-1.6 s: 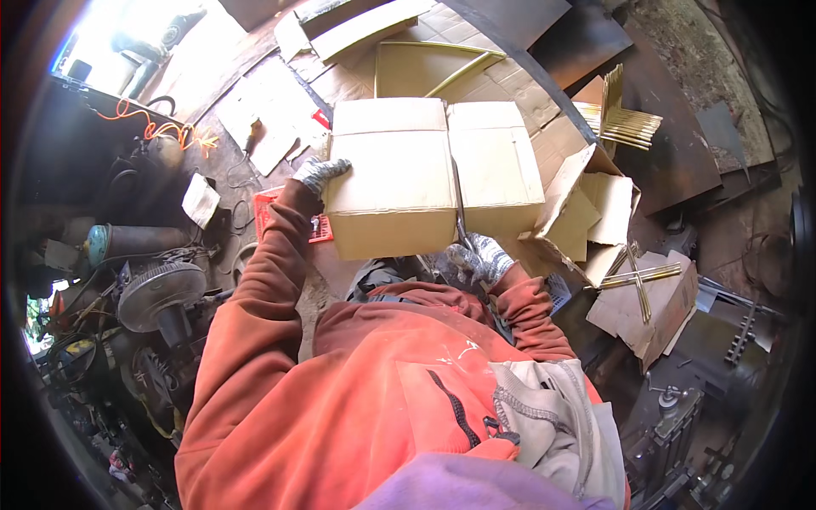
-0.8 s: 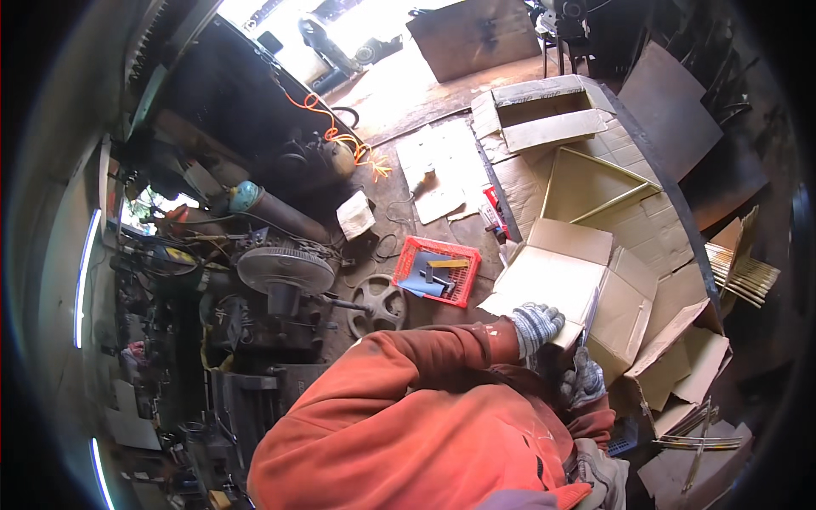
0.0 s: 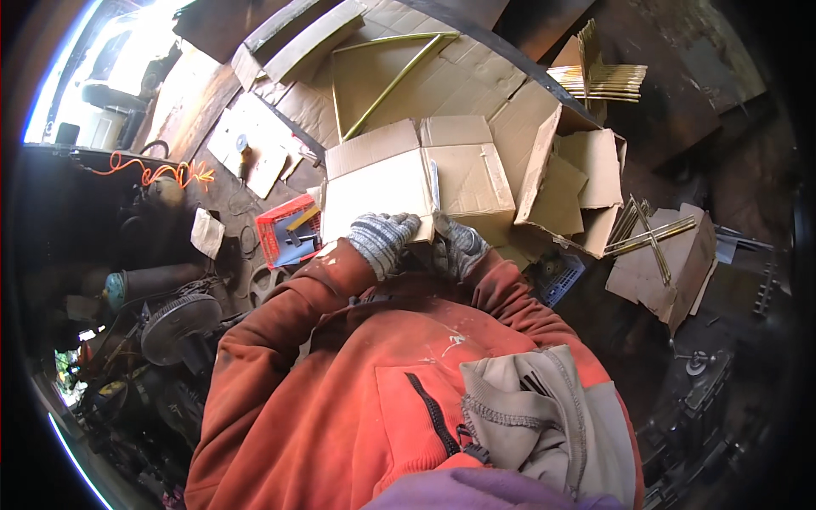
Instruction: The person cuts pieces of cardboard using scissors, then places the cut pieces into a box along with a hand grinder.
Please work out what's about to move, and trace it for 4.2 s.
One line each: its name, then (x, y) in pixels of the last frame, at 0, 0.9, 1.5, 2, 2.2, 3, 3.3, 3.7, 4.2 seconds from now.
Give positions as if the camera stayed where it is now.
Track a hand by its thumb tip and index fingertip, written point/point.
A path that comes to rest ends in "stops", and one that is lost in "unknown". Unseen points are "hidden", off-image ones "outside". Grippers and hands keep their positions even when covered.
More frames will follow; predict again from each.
large metal scissors: (436, 198) (425, 192) (431, 213) (444, 202) (440, 213) (517, 231) (456, 245) (432, 207) (418, 200)
creased cardboard sheet: (389, 189) (369, 180) (375, 171) (315, 142) (310, 122) (424, 193) (403, 137) (428, 150) (429, 150)
taped cardboard panel: (469, 176) (451, 167) (419, 225) stops
left hand: (407, 247)/(415, 223) (396, 240)/(413, 228) (356, 186)/(369, 179) (255, 103)/(269, 94) (246, 76)/(252, 54) (370, 221)/(370, 221) (360, 162)/(361, 161) (384, 164)/(383, 161) (382, 174)/(383, 170)
right hand: (438, 211)/(416, 221) (418, 238)/(414, 232) (418, 239)/(424, 245) (435, 220)/(438, 232) (433, 226)/(434, 245) (500, 253)/(497, 259) (456, 287)/(465, 283) (426, 237)/(435, 250) (421, 224)/(417, 241)

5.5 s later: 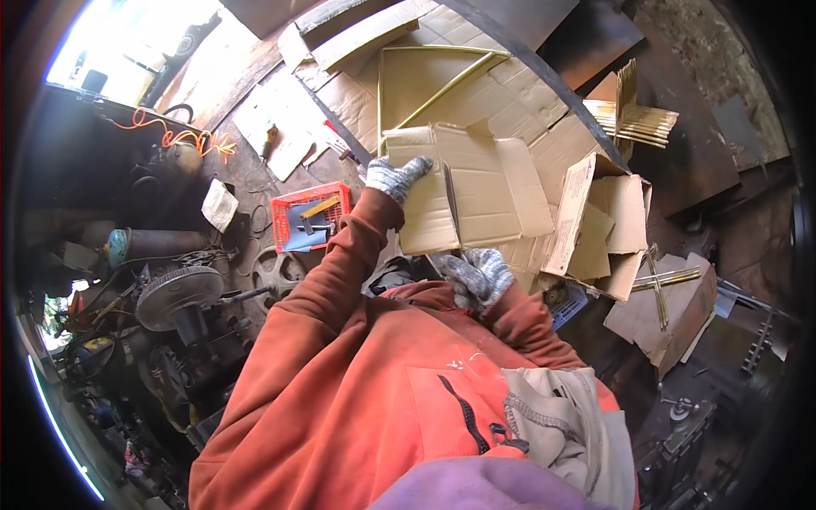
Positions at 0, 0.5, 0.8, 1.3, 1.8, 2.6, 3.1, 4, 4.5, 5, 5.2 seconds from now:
large metal scissors: (454, 217) (458, 211) (451, 211) (447, 200) (456, 191) (450, 258) (493, 271) (485, 215) (478, 201) (468, 253) (504, 240)
creased cardboard sheet: (472, 189) (466, 203) (463, 206) (465, 207) (484, 205) (488, 217) (502, 189) (494, 148) (489, 158) (454, 111) (475, 114)
long cardboard strip: (425, 198) (429, 205) (426, 208) (429, 211) (440, 234) (421, 122) (425, 118) (433, 107) stops
left hand: (424, 160)/(420, 156) (427, 175)/(427, 167) (430, 178)/(429, 169) (431, 184)/(433, 177) (437, 207)/(439, 198) (431, 100)/(417, 90) (477, 166)/(471, 151) (466, 152)/(463, 151) (464, 167)/(461, 165) (442, 118)/(437, 116) (452, 117)/(448, 117)
right hand: (442, 259)/(442, 266) (458, 233)/(448, 253) (443, 251)/(450, 268) (436, 243)/(437, 238) (445, 226)/(441, 232) (456, 291)/(472, 277) (507, 294)/(525, 278) (478, 233)/(471, 254) (462, 229)/(457, 243) (469, 284)/(459, 300) (521, 268)/(499, 291)

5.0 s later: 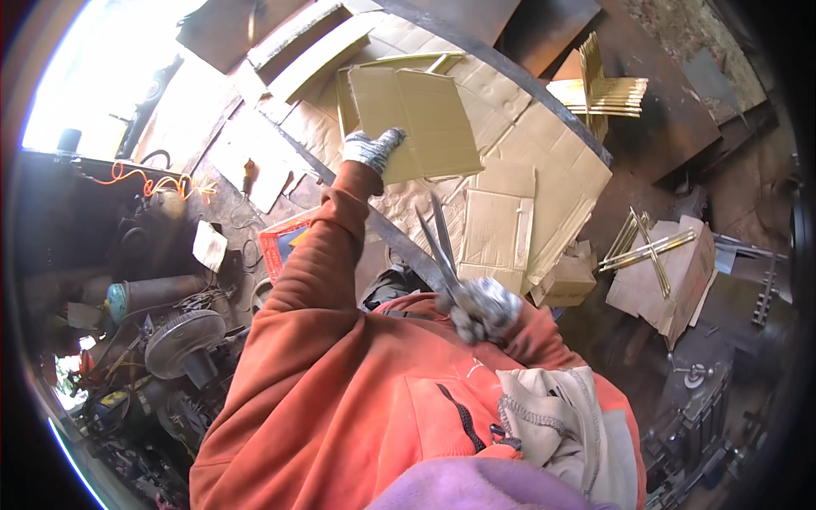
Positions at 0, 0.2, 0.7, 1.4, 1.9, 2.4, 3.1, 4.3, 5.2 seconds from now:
large metal scissors: (447, 265) (480, 248) (473, 250) (466, 256) (460, 219) (452, 203) (446, 218) (442, 236) (448, 196)
creased cardboard sheet: (414, 124) (434, 124) (414, 145) (431, 161) (457, 186) (450, 194) (447, 222) (521, 235) (521, 235)
short cardboard strip: hidden hidden hidden hidden (425, 184) (420, 196) (420, 227) (351, 238) (421, 169)
left hand: (404, 132)/(400, 131) (413, 130)/(410, 130) (408, 147)/(408, 147) (420, 166)/(418, 166) (438, 192)/(439, 195) (435, 212)/(437, 210) (428, 197)/(428, 198) (372, 209)/(376, 207) (427, 178)/(418, 173)
right hand: (452, 296)/(446, 312) (500, 274)/(483, 298) (500, 257)/(475, 288) (489, 267)/(456, 289) (472, 236)/(448, 251) (441, 232)/(431, 240) (435, 255)/(434, 237) (434, 265)/(449, 247) (429, 226)/(433, 243)

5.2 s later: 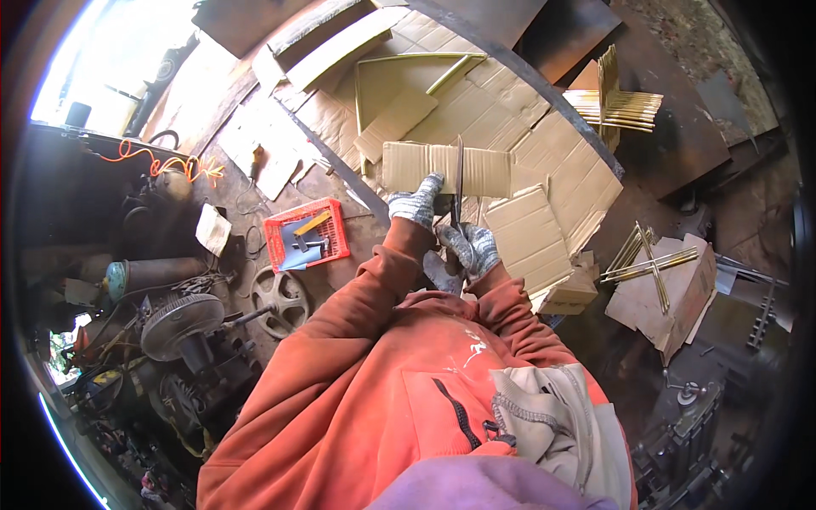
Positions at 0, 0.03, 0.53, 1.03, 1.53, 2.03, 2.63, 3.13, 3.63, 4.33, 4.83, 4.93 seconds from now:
large metal scissors: (459, 198) (457, 198) (455, 208) (455, 234) (432, 232) (441, 187) (438, 192) (413, 197) (429, 257) (597, 343) (530, 364) (526, 371)
long cardboard strip: (395, 121) (395, 121) (395, 121) (395, 121) (395, 116) (426, 150) (435, 163) (411, 130) (433, 140) (443, 171) (476, 124) (484, 122)
short cardboard strip: (433, 168) (433, 169) (425, 177) (410, 91) (475, 126) (475, 126) (475, 126) (475, 126) (475, 126) (475, 126) hidden hidden
left hand: (439, 178)/(430, 173) (438, 178)/(431, 173) (436, 189)/(435, 187) (411, 92)/(407, 101) (401, 119)/(393, 104) (432, 159)/(438, 168) (432, 172)/(435, 168) (414, 146)/(423, 146) (431, 153)/(440, 150) (441, 179)/(446, 173) (466, 128)/(459, 118) (474, 114)/(465, 101)
right hand: (439, 227)/(441, 243) (440, 228)/(440, 243) (444, 235)/(438, 245) (436, 258)/(439, 271) (410, 252)/(407, 259) (412, 206)/(413, 210) (403, 216)/(404, 220) (386, 215)/(390, 223) (396, 280)/(398, 287) (566, 334)/(570, 342) (518, 355)/(518, 358) (512, 364)/(511, 368)

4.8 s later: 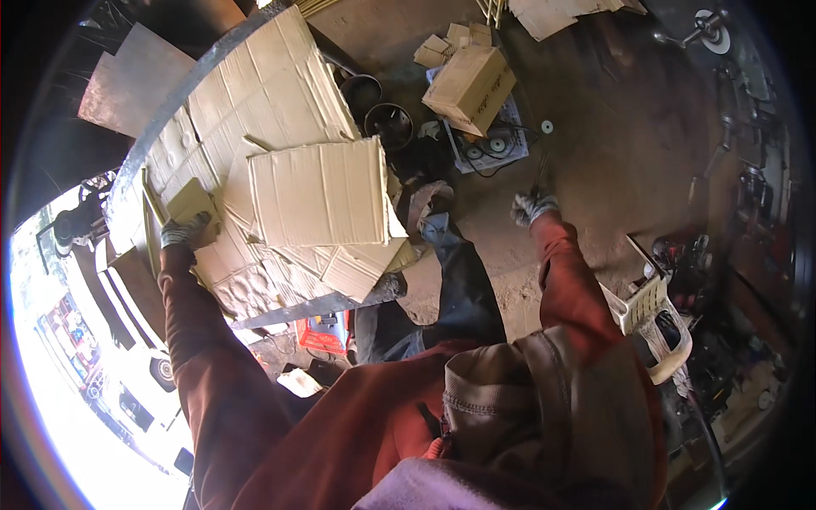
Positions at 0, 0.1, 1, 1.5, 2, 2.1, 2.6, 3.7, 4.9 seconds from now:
large metal scissors: (537, 185) (541, 197) (557, 99) (512, 77) (512, 89) (508, 92) (537, 81) (592, 96) (591, 100)
long cardboard strip: (192, 210) (184, 213) (418, 115) (427, 72) hidden hidden hidden (448, 58) hidden
open cardboard box: (469, 89) (469, 89) (469, 89) (476, 94) (492, 94) (481, 94) (446, 84) (471, 98) (412, 66)
white plastic basket: (487, 138) (487, 138) (487, 138) (487, 138) (483, 117) (477, 117) (499, 110) (546, 100) (550, 100)
orange angle grinder: hidden hidden hidden (495, 133) (484, 130) (482, 132) (507, 124) (553, 118) (558, 118)
left hand: (204, 210)/(199, 207) (184, 211)/(176, 211) (434, 110)/(425, 106) (437, 71)/(432, 70) (468, 44)/(454, 30) (472, 40)/(460, 25) (446, 50)/(439, 42) (472, 83)/(464, 77) (402, 50)/(398, 40)
right hand: (515, 195)/(522, 194) (520, 211)/(526, 212) (556, 120)/(554, 121) (509, 102)/(513, 99) (505, 106)/(507, 100) (505, 111)/(507, 101) (535, 97)/(534, 93) (585, 108)/(589, 103) (584, 112)/(590, 108)

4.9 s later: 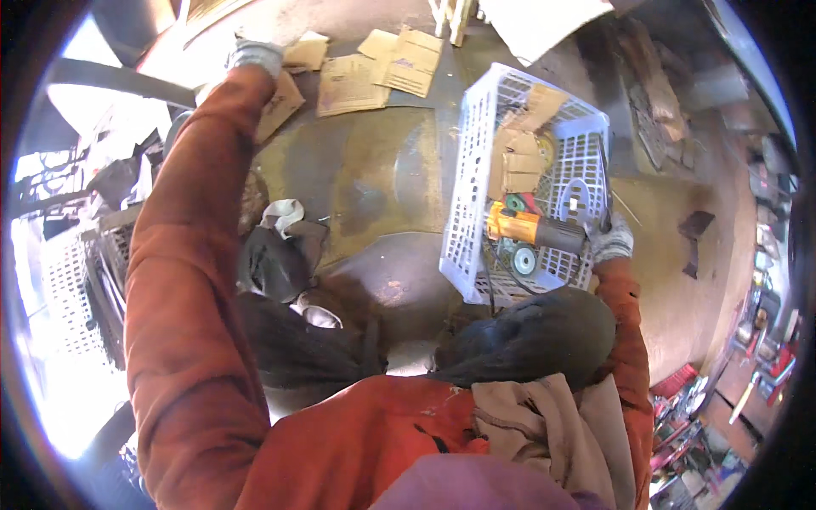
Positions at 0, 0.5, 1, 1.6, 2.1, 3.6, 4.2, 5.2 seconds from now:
large metal scissors: (607, 198) (546, 92) (550, 72) (532, 108) (645, 314) (523, 129) (615, 154) (589, 159)
long cardboard strip: hidden (183, 43) (310, 168) (371, 170) (371, 170) (371, 170) hidden hidden
open cardboard box: (274, 102) (230, 85) (351, 164) stops
torn printed cardboard piece: (538, 108) (528, 101) (507, 83) (411, 174) stops
plain rectangular cardboard piece: (507, 159) (507, 159) (507, 159) (507, 159) (507, 159) (506, 163) (558, 164) (533, 178)
small cardboard scrap: (306, 51) (306, 51) (306, 51) (306, 51) (309, 50) (332, 123) (355, 171) (355, 171)
cardboard scrap with purple logo: (411, 62) (411, 62) (411, 62) (411, 62) (411, 62) (392, 107) (380, 125) (380, 125)
small square cardboard scrap: (379, 46) (379, 46) (379, 46) (379, 46) (379, 46) (379, 46) (393, 47) (350, 82)
left hand: (261, 74)/(264, 57) (184, 66)/(175, 61) (277, 193)/(273, 185) (270, 89)/(258, 67) (307, 62)/(286, 52) (359, 88)/(362, 67) (394, 60)/(373, 47) (341, 92)/(339, 74)
right hand: (590, 220)/(603, 213) (514, 120)/(530, 116) (519, 103)/(535, 81) (524, 154)/(535, 120) (614, 324)/(624, 320) (518, 173)/(534, 152) (586, 182)/(598, 155) (561, 186)/(578, 176)

